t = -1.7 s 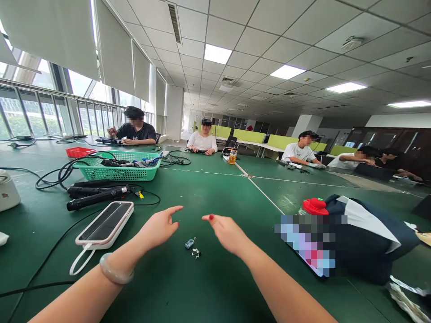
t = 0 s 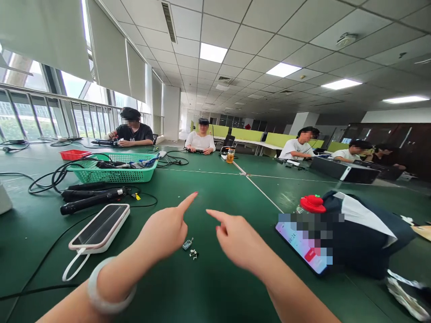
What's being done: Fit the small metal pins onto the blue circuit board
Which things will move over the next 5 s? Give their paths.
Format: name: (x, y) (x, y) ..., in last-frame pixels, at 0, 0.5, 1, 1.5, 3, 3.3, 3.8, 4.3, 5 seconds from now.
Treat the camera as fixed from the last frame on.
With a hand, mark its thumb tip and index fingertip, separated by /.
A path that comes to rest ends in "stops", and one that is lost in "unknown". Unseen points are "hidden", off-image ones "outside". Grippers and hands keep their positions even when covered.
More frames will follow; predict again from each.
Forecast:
left hand: (181, 230)/(193, 202) (190, 255)/(209, 233) (189, 235)/(190, 228) (192, 251)/(197, 245) (191, 246)/(198, 249) (191, 246)/(198, 248) (191, 246)/(198, 249) (193, 247)/(199, 245) (194, 247)/(196, 244)
right hand: (222, 227)/(212, 207) (209, 242)/(200, 240) (202, 250)/(196, 243) (193, 254)/(193, 247) (194, 254)/(192, 249) (194, 254)/(191, 250) (194, 254)/(192, 250) (197, 248)/(195, 251) (200, 246)/(197, 246)

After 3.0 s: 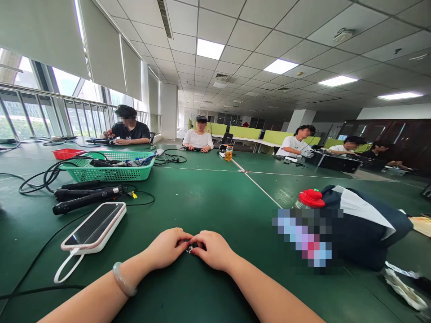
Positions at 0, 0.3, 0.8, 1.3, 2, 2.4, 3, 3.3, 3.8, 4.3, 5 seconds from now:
small blue circuit board: hidden hidden hidden (185, 242) (189, 239) (193, 235) (192, 235) (192, 235) (193, 235) (193, 236) (189, 237)
left hand: (189, 243)/(196, 245) (189, 243)/(196, 245) (189, 243)/(196, 245) (191, 244)/(197, 242) (192, 243)/(194, 241) (193, 238)/(199, 232) (191, 239)/(199, 229) (189, 238)/(198, 228) (190, 238)/(198, 230) (193, 240)/(200, 231) (192, 242)/(190, 235)
right hand: (192, 250)/(190, 246) (192, 250)/(189, 246) (192, 251)/(190, 247) (195, 245)/(194, 247) (198, 242)/(195, 242) (196, 241)/(195, 236) (199, 238)/(198, 231) (199, 238)/(197, 230) (199, 237)/(197, 229) (199, 237)/(197, 226) (201, 239)/(198, 244)

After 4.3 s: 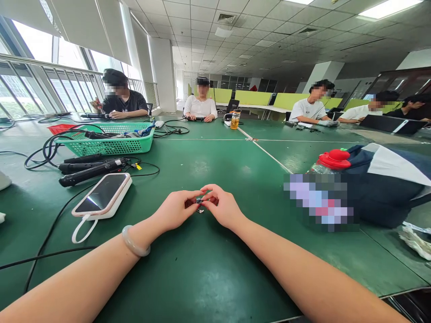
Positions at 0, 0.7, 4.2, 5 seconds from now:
small blue circuit board: (199, 200) (195, 202) (187, 199) (188, 199)
left hand: (199, 204)/(206, 196) (198, 207)/(196, 200) (192, 202)/(187, 197) (193, 201)/(189, 197)
right hand: (205, 202)/(202, 191) (208, 203)/(205, 208) (217, 186)/(205, 185) (197, 203)/(194, 206)

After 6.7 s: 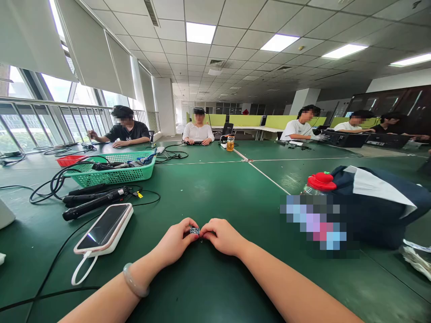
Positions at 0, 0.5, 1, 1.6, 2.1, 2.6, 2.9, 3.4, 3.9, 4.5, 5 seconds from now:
right hand: (205, 234)/(198, 239) (203, 230)/(200, 231) (201, 231)/(199, 231) (201, 232)/(198, 233) (201, 232)/(197, 234) (202, 232)/(197, 234) (201, 233)/(197, 234) (202, 233)/(198, 235) (201, 232)/(197, 234) (211, 232)/(207, 231) (214, 236)/(207, 237)

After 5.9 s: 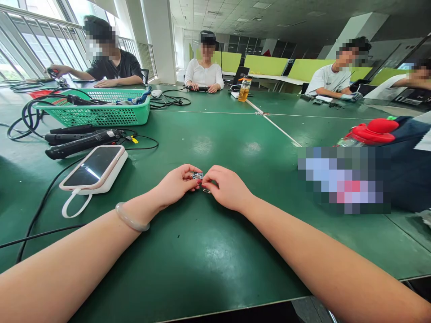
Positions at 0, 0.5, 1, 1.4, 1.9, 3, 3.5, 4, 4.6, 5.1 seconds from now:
right hand: (204, 184)/(204, 187) (206, 180)/(202, 184) (209, 181)/(209, 182) (206, 187)/(207, 190) (206, 190)/(207, 193) (206, 196)/(207, 199) (206, 197)/(206, 201) (212, 186)/(211, 187) (207, 176)/(206, 181) (207, 177)/(204, 174)

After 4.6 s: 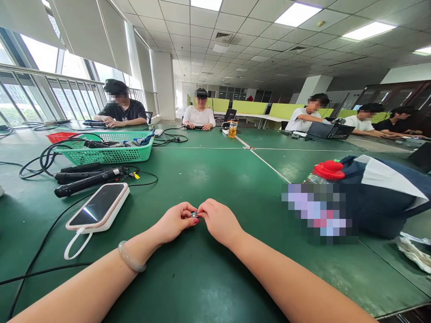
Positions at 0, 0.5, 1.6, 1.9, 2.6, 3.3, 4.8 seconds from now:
left hand: (201, 220)/(197, 215) (198, 215)/(197, 213) (152, 202)/(161, 198) (148, 204)/(155, 202) (155, 198)/(157, 194) (191, 201)/(193, 197) (202, 222)/(206, 216)
right hand: (203, 212)/(201, 217) (202, 213)/(199, 210) (200, 213)/(201, 215) (202, 213)/(202, 217) (200, 218)/(197, 222) (201, 214)/(198, 217) (270, 272)/(274, 279)

